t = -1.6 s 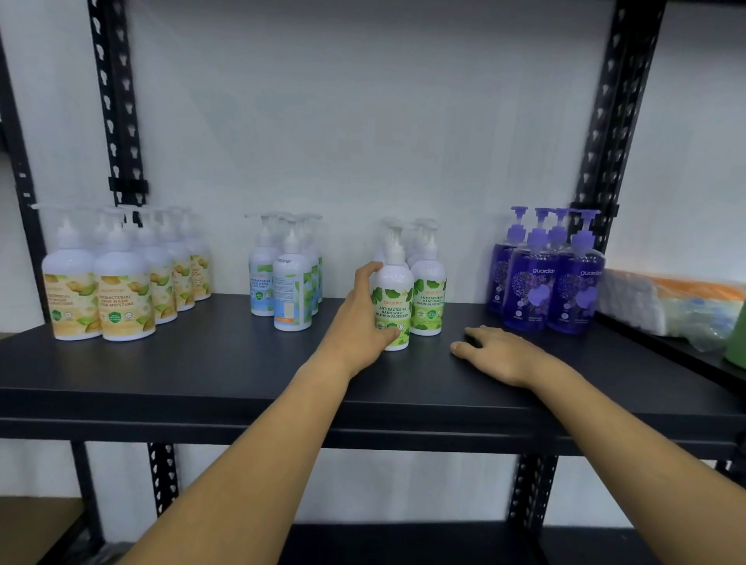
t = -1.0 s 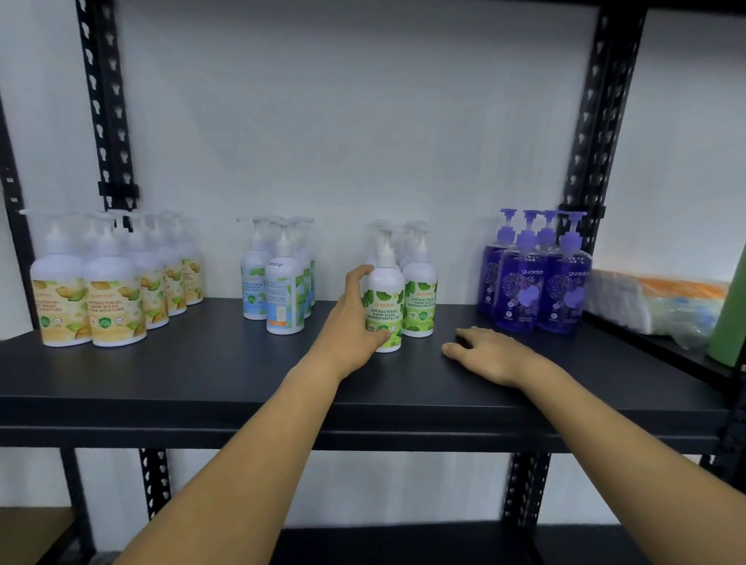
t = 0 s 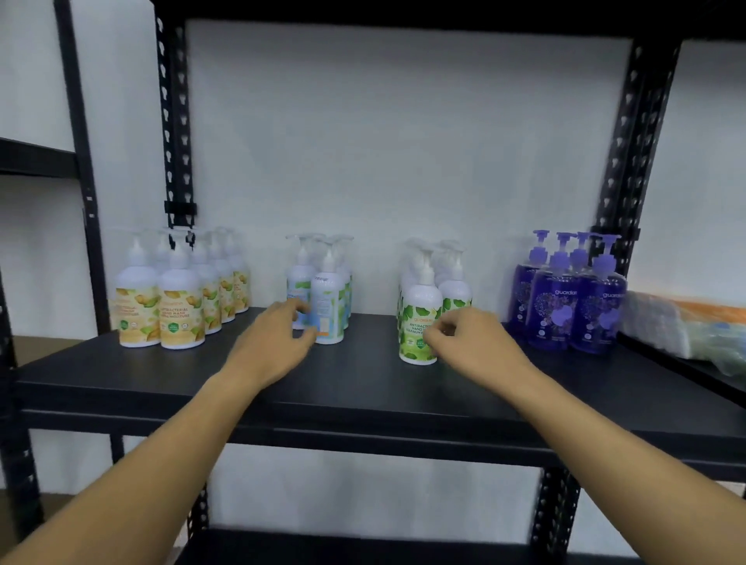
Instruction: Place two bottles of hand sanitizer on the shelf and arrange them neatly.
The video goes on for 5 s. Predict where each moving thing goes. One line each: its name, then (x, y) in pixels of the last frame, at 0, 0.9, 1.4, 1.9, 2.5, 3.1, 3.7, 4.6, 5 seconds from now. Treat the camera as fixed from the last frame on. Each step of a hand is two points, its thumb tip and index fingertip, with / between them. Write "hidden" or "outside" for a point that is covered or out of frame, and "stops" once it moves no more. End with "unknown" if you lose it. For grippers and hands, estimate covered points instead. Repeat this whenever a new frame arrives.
left hand: (314, 325)/(310, 311) (285, 354)/(275, 335) stops
right hand: (431, 333)/(436, 354) (317, 308)/(340, 275) (319, 320)/(342, 275) (324, 323)/(343, 275) (318, 323)/(341, 275) stops

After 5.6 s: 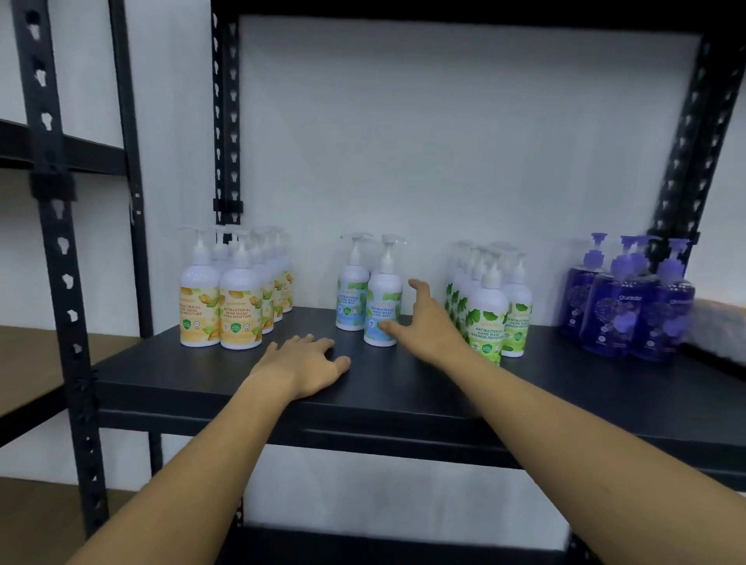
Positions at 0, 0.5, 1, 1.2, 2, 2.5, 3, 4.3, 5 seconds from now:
left hand: (348, 355)/(333, 338) (410, 367)/(391, 350) outside outside outside outside outside outside outside
right hand: (383, 323)/(409, 281) (484, 379)/(479, 351) outside outside outside unknown

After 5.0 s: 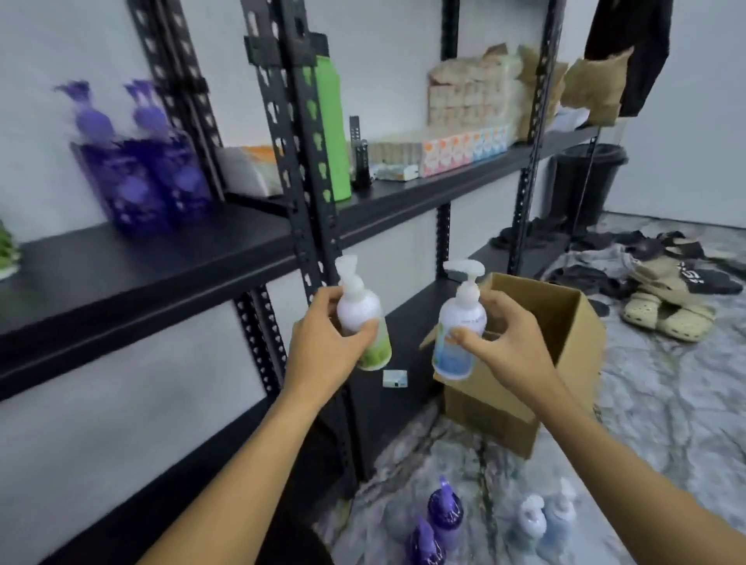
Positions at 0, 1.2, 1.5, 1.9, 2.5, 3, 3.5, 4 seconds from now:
white pump bottle with green label: (364, 324) hidden hidden hidden hidden outside outside outside
white pump bottle with blue label: (459, 330) outside outside outside outside outside stops
right hand: (446, 326)/(457, 295) outside unknown

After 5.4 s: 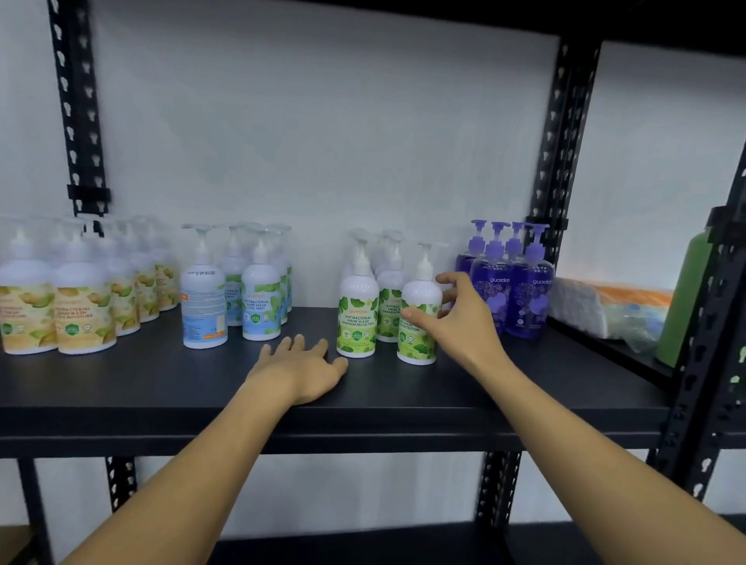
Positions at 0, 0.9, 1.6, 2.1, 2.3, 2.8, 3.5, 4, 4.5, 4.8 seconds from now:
white pump bottle with green label: (420, 316) (409, 314) (400, 313) stops
left hand: (341, 357)/(323, 336) (341, 358)/(323, 339) (343, 357)/(322, 337) (342, 358)/(322, 338) (343, 357)/(322, 337) (343, 357)/(322, 337) (343, 358)/(324, 337) (296, 327)/(299, 320) (171, 293)/(163, 278) (200, 293)/(184, 252)
right hand: (404, 309)/(437, 275) (406, 313)/(424, 281) (396, 312)/(413, 279) (394, 311)/(410, 279) (395, 312)/(411, 278) (396, 311)/(411, 278) (399, 311)/(412, 278) (385, 290)/(385, 256) (220, 343)/(276, 327) (234, 353)/(294, 329)

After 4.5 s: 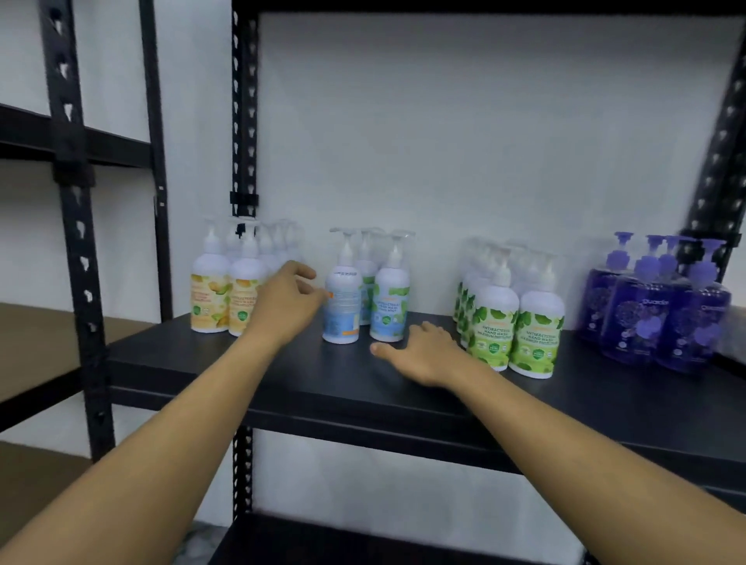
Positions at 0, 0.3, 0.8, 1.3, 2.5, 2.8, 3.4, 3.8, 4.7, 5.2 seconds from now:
left hand: (322, 290)/(315, 276) (342, 292)/(327, 253) (359, 306)/(336, 266) (348, 316)/(331, 265) (353, 320)/(330, 265) (344, 320)/(333, 267) (352, 318)/(338, 269) (353, 316)/(340, 269) (354, 319)/(340, 269) (342, 327)/(326, 308)
right hand: (366, 341)/(402, 330) (369, 350)/(416, 333) (371, 354)/(411, 333) (370, 355)/(410, 335) (370, 355)/(408, 335) (369, 355)/(409, 334) (370, 354)/(409, 335) (369, 354)/(408, 335) (370, 354)/(409, 336) (378, 359)/(408, 363)

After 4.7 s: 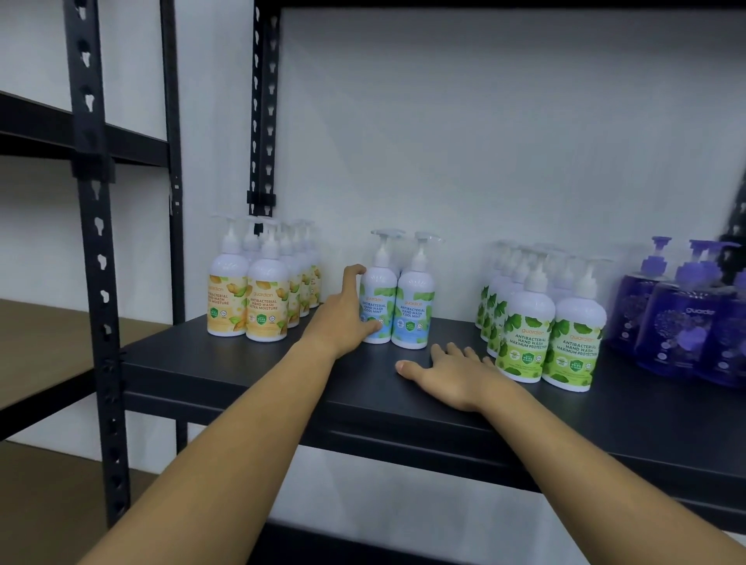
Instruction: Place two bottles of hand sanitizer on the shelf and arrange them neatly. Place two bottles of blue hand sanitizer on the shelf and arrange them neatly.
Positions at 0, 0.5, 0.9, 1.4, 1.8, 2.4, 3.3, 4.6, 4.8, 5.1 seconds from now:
left hand: (379, 324)/(365, 272) (369, 333)/(349, 312) (513, 385)/(495, 362) outside outside unknown
right hand: (397, 362)/(435, 343) (407, 368)/(436, 372) (592, 405)/(593, 395) outside unknown

